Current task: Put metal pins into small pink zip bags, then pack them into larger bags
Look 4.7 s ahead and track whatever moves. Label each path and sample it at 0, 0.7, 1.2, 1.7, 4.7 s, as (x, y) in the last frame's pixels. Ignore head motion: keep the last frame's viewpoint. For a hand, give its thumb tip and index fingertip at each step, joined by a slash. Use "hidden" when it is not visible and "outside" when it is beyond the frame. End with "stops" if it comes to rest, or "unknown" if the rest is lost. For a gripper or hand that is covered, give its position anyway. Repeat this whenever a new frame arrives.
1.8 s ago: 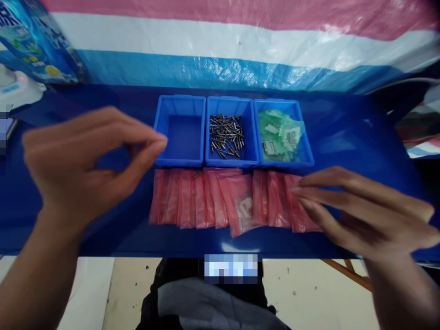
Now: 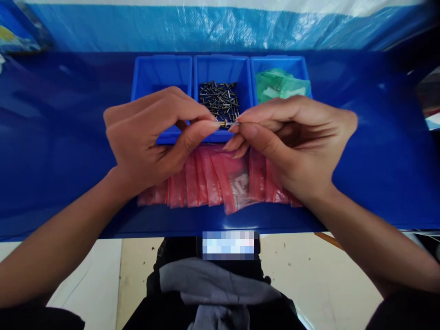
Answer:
small metal pin: (228, 124) (231, 79) hidden hidden hidden
pink zip bag with parts: (235, 183) (235, 183) (235, 183) (228, 162) (241, 68)
left hand: (222, 111)/(206, 123) (203, 119)/(202, 110) (206, 140)/(205, 126) (251, 212)/(255, 183) (111, 87)/(130, 67)
right hand: (240, 131)/(237, 127) (257, 113)/(252, 65) (253, 138)/(244, 137) (300, 165)/(314, 174) (305, 83)/(293, 125)

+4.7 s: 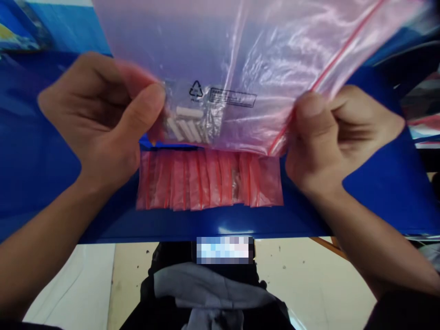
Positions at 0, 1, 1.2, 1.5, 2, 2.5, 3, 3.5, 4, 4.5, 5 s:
pink zip bag with parts: (241, 78) (222, 87) (208, 74) (212, 114) (155, 87) (159, 98) (163, 87) (170, 99) (172, 94) stops
left hand: (114, 94)/(132, 72) (187, 121)/(161, 47) (191, 124)/(159, 69) (180, 109)/(166, 46) (144, 83)/(144, 68) (164, 107)/(165, 102) (166, 106)/(170, 88) (184, 130)/(189, 118) (191, 139)/(194, 100) (193, 147)/(210, 120) (195, 147)/(208, 123)
right hand: (302, 95)/(289, 133) (293, 93)/(278, 123) unknown

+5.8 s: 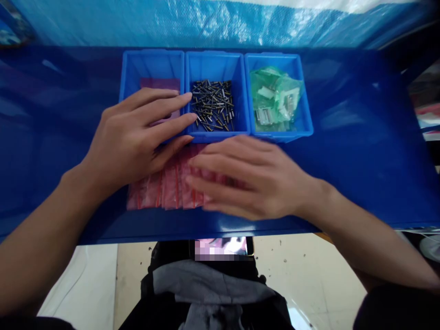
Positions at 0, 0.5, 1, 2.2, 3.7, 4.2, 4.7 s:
pink zip bag with parts: (229, 173) (229, 173) (229, 173) hidden (232, 178) (238, 179) (239, 192)
right hand: (208, 195)/(196, 175) (227, 175)/(228, 161) unknown

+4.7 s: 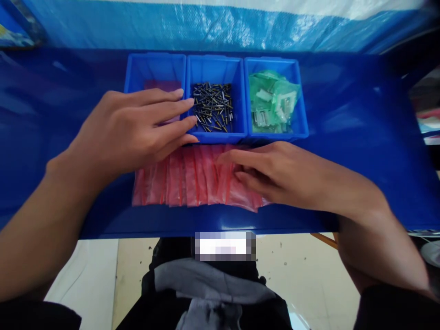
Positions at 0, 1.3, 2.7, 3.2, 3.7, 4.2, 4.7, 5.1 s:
pink zip bag with parts: (241, 190) (249, 153) (214, 82) (229, 94) (200, 63) (141, 67) (153, 78) (153, 78)
left hand: (186, 139)/(197, 122) (210, 151)/(234, 110) unknown
right hand: (233, 174)/(223, 169) (266, 168)/(242, 173) (261, 125)/(258, 92) (283, 106)/(296, 85) (281, 138)/(249, 126) (273, 108)/(272, 82) (257, 122)/(244, 112) (239, 145)/(232, 132)

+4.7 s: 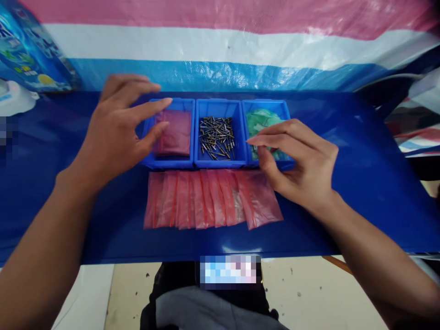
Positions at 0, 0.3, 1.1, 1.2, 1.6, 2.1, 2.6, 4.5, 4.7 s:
pink zip bag with parts: (261, 199) (261, 199) (261, 199) (261, 199) (261, 199) (261, 201) (270, 199) (221, 126) (227, 117)
left hand: (171, 140)/(173, 104) (192, 165)/(205, 126) (193, 171)/(209, 147) (192, 166)/(208, 148) (194, 168)/(207, 153) (194, 169)/(206, 150) (206, 182)/(214, 158) (181, 181)/(167, 148) unknown
right hand: (257, 154)/(246, 147) (242, 171)/(236, 161) (207, 225)/(203, 208) (192, 251)/(181, 220) (182, 247)/(155, 223) (248, 193)/(284, 207) (259, 195)/(278, 220) (272, 158)/(270, 154) (274, 157)/(267, 155)

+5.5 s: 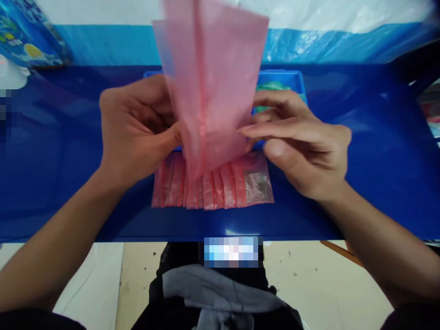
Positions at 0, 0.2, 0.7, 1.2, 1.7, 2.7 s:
pink zip bag with parts: (212, 84) (218, 95) (170, 67) (174, 104) (174, 108) (177, 111)
pink zip bag with parts: (254, 180) (254, 180) (254, 180) (254, 180) (244, 162) (233, 178)
left hand: (215, 125)/(191, 120) (196, 122)/(184, 123) (164, 77)/(138, 15) (173, 108)/(180, 90) (190, 132)/(182, 105) (242, 186)/(278, 109)
right hand: (261, 141)/(238, 133) (257, 145)/(247, 115) (261, 149)/(268, 92) (275, 139)/(255, 139) (225, 191)/(221, 166) (288, 163)/(271, 196)

